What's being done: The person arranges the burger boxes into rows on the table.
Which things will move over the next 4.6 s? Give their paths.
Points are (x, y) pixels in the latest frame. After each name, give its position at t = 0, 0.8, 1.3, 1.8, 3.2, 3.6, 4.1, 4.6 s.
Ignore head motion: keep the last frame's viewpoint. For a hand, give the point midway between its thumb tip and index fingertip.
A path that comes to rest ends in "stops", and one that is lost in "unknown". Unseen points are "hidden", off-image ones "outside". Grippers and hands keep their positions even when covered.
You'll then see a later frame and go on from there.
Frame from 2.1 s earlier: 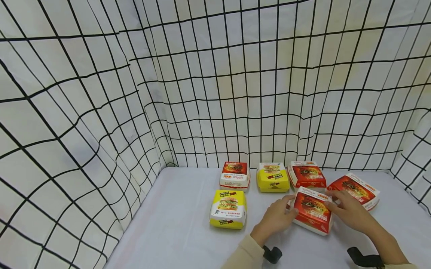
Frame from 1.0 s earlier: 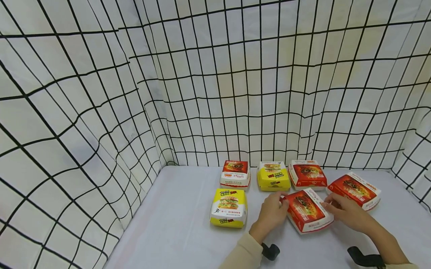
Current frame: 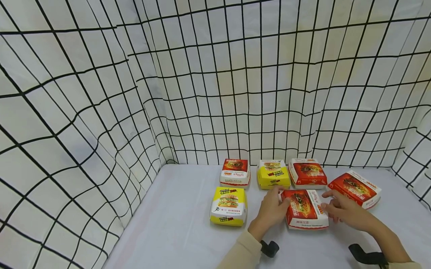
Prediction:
red and white burger box: (305, 208) (305, 208) (303, 210) (300, 209) (295, 210) (295, 210) (291, 211) (287, 210)
left hand: (279, 191) (291, 203) (289, 202) (283, 199) (275, 205) (274, 204) (270, 203) (268, 202)
right hand: (311, 201) (303, 193) (302, 196) (301, 201) (299, 198) (297, 200) (293, 203) (290, 204)

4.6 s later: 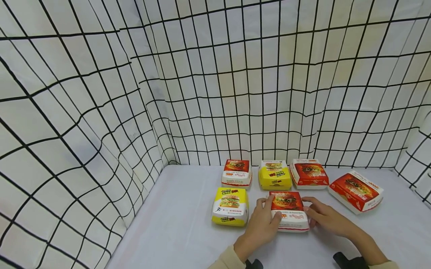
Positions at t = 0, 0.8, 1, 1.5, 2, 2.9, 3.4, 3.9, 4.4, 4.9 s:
red and white burger box: (356, 192) (356, 192) (356, 192) (356, 192) (356, 192) (356, 192) (356, 192) (363, 193) (367, 193) (368, 193)
left hand: (269, 202) (268, 203) (268, 202) (268, 201) (265, 193) (260, 157) (263, 169) stops
right hand: (292, 205) (290, 205) (290, 205) (292, 205) (298, 200) (279, 162) (274, 163) (276, 163) stops

